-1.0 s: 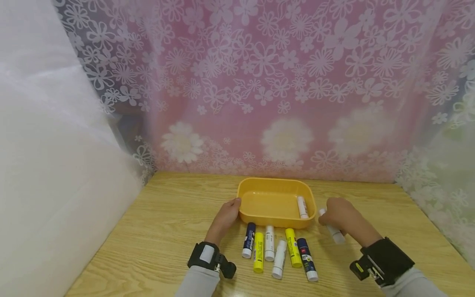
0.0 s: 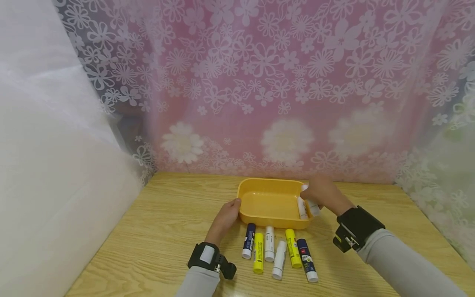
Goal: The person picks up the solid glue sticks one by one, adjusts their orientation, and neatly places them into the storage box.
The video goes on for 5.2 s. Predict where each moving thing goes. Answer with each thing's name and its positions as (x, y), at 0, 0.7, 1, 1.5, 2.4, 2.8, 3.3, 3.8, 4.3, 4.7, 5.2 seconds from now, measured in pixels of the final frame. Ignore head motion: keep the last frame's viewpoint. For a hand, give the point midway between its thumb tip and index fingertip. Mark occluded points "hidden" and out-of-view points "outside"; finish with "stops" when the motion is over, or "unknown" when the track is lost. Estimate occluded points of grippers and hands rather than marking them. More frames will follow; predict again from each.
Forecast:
white glue stick: (310, 200) (300, 195) (298, 197) (297, 201) (295, 206) stops
right hand: (308, 197) (298, 191) (297, 192) (295, 195) (294, 201) stops

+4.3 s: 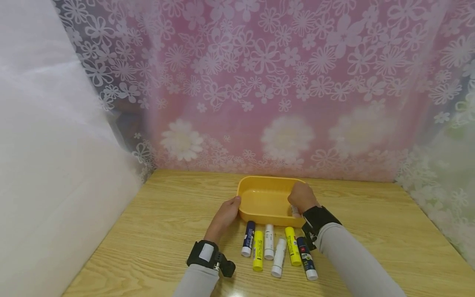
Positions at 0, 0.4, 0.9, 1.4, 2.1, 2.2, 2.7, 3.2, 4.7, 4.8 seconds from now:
right hand: (297, 200) (297, 200) (297, 200) (297, 200) (299, 197) (300, 196) (296, 194) (296, 191) (306, 236) (306, 238)

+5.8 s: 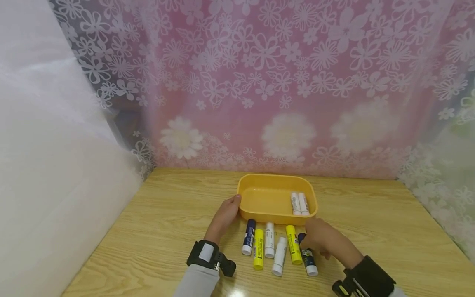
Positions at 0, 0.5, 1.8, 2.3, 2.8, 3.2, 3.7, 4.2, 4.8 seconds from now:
navy glue stick with white base: (307, 254) (309, 252) (312, 251) (311, 250) (311, 249) (312, 248) (316, 247) (310, 240) (304, 227)
right hand: (309, 245) (309, 244) (308, 243) (308, 242) (306, 240) (306, 239) (309, 237) (302, 231) (296, 220)

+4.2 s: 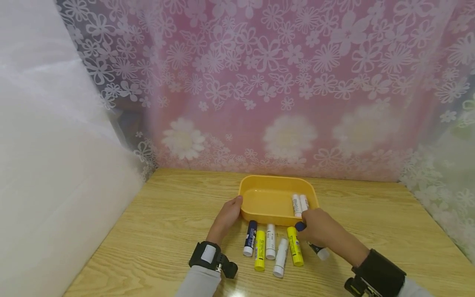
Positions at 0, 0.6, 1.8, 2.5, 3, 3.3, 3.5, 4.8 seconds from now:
navy glue stick with white base: (312, 242) (306, 228) (300, 191) (295, 190) (288, 198) (288, 199) (287, 200) (290, 206)
right hand: (304, 233) (298, 221) (297, 186) (293, 186) (287, 191) (288, 191) (288, 191) (291, 196)

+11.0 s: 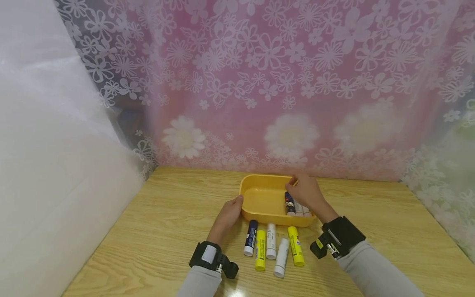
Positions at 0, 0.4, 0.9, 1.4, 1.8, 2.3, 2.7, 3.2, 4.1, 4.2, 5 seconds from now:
yellow glue stick: (295, 247) (295, 247) (295, 247) (295, 247) (296, 247) (301, 246) (303, 246) stops
right hand: (290, 185) (291, 193) (290, 212) (294, 229) (295, 231) (298, 235) stops

